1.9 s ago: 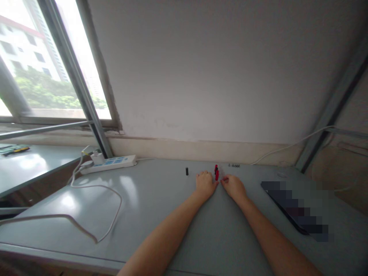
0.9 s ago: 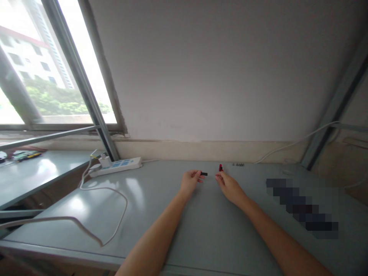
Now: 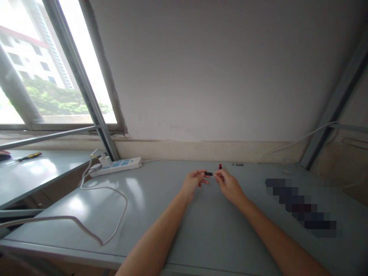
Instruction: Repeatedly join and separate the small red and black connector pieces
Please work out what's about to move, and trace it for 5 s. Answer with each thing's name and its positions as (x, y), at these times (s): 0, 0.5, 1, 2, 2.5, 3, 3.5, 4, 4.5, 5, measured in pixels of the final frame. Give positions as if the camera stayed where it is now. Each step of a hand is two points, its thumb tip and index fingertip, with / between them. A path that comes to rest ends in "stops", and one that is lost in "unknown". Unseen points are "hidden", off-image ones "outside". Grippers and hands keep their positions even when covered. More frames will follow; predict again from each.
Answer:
small black connector: (208, 174) (208, 175) (206, 172) (221, 174) (221, 178) (221, 179) (216, 180) (213, 175) (210, 173) (214, 175)
left hand: (206, 173)/(208, 171) (206, 171)/(207, 173) (211, 175)/(208, 176) (222, 179)/(221, 181) (220, 181)/(219, 182) (221, 181)/(223, 175) (213, 180)/(214, 179) (209, 176)/(209, 175) (206, 173)/(205, 172) (209, 176)/(212, 171)
right hand: (216, 175)/(214, 177) (215, 176)/(214, 177) (214, 178)/(213, 179) (230, 182)/(231, 183) (227, 182)/(228, 182) (227, 182)/(228, 182) (228, 182)/(228, 183) (221, 185)/(222, 186) (221, 184)/(221, 184) (218, 181)/(220, 182)

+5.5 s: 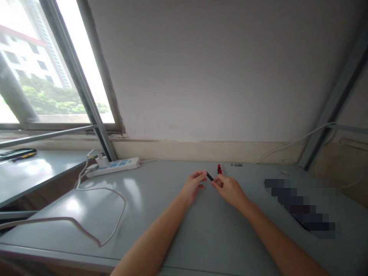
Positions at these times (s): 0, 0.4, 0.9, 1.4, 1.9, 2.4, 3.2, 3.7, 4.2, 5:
small black connector: (210, 177) (209, 176) (193, 171) (188, 173) stops
small red connector: (220, 177) (220, 177) (220, 177) (220, 177) (220, 177) (220, 177) (219, 178) (209, 181) (210, 178) (207, 174)
left hand: (206, 172)/(207, 173) (211, 176)/(211, 176) (193, 173)/(194, 173) (189, 177)/(188, 178) (190, 177)/(186, 176) (205, 177)/(205, 172) (216, 179)/(219, 177) (206, 181)/(207, 180) (206, 179)/(205, 179) (204, 174)/(202, 174)
right hand: (212, 182)/(213, 184) (211, 181)/(213, 184) (213, 185)/(213, 186) (217, 182)/(218, 186) (226, 182)/(228, 180) (225, 179)/(228, 179) (224, 178)/(226, 179) (225, 178)/(226, 179) (221, 182)/(220, 181) (217, 181)/(216, 180)

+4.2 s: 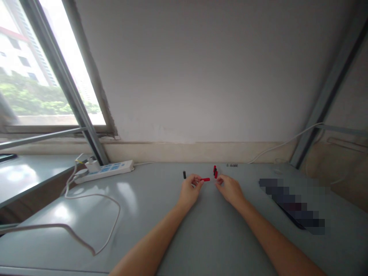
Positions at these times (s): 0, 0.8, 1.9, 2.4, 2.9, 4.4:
small red connector: (206, 179) (203, 176) (209, 177) (194, 174) stops
left hand: (202, 180)/(202, 180) (200, 176)/(198, 175) (188, 181)/(184, 182) (187, 178)/(185, 179) (189, 178)/(186, 180) (216, 184)/(219, 170)
right hand: (217, 183)/(216, 182) (214, 182)/(212, 181) (210, 182)/(212, 183) (195, 179)/(194, 179) (192, 179)/(192, 179) (227, 186)/(225, 182)

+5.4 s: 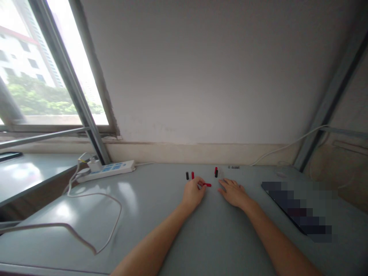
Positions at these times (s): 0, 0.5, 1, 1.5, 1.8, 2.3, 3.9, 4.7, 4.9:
small red connector: (208, 185) (206, 182) (205, 180) (209, 179) (209, 181) (207, 183) (198, 172) stops
left hand: (204, 185)/(205, 184) (203, 183)/(203, 183) (201, 180)/(201, 180) (207, 179)/(204, 180) (207, 179)/(205, 180) (206, 178)/(205, 177) (204, 179)/(205, 180) (214, 189)/(214, 177) (215, 185)/(216, 171)
right hand: (219, 187)/(219, 180) (219, 190)/(217, 186) (219, 176)/(216, 176) (216, 176)/(217, 177) (213, 179)/(213, 180) (209, 186)/(207, 185) (270, 195)/(282, 189) (240, 191)/(239, 181) (226, 188)/(222, 178)

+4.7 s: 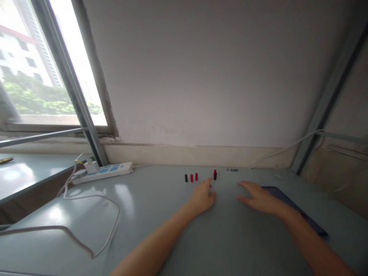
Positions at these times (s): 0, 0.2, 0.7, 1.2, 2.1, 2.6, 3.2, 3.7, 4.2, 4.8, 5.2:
small black connector: (215, 176) (215, 176) (212, 181) (209, 185) (204, 181) (203, 179) (210, 179) (213, 182) (204, 177) stops
left hand: (212, 191)/(213, 179) (214, 188)/(215, 173) (213, 178)/(215, 176) (206, 188)/(207, 186) (201, 182)/(200, 182) (202, 182)/(200, 174) (208, 196)/(206, 173) (207, 198)/(213, 177) (194, 182)/(196, 176) (200, 187)/(205, 184) (204, 192)/(211, 190)
right hand: (239, 194)/(238, 183) (225, 191)/(221, 181) (219, 189)/(217, 181) (216, 186)/(216, 179) (220, 182)/(218, 182) (219, 182)/(217, 181) (214, 185)/(212, 178) (213, 186)/(210, 181) (204, 182)/(203, 180) (213, 177)/(213, 179) (214, 175)/(217, 174)

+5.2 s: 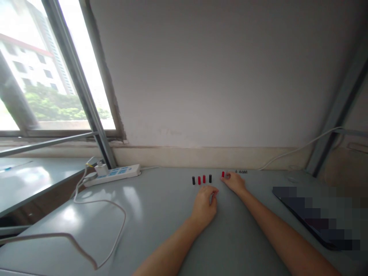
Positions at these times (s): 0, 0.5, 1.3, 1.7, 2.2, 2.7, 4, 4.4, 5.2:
small red connector: (223, 174) (224, 185) (213, 185) (216, 188) (222, 183) (217, 179) stops
left hand: (213, 195)/(219, 193) (214, 199)/(220, 190) (211, 186)/(213, 184) (214, 189)/(217, 186) (214, 191)/(215, 185) (213, 194)/(217, 195) stops
right hand: (222, 177)/(225, 176) (223, 188)/(224, 190) (224, 189)/(220, 188) (222, 187)/(219, 187) (223, 187)/(223, 186) (216, 184)/(215, 184) (221, 190)/(218, 189) (221, 190)/(218, 188) (215, 191)/(212, 184)

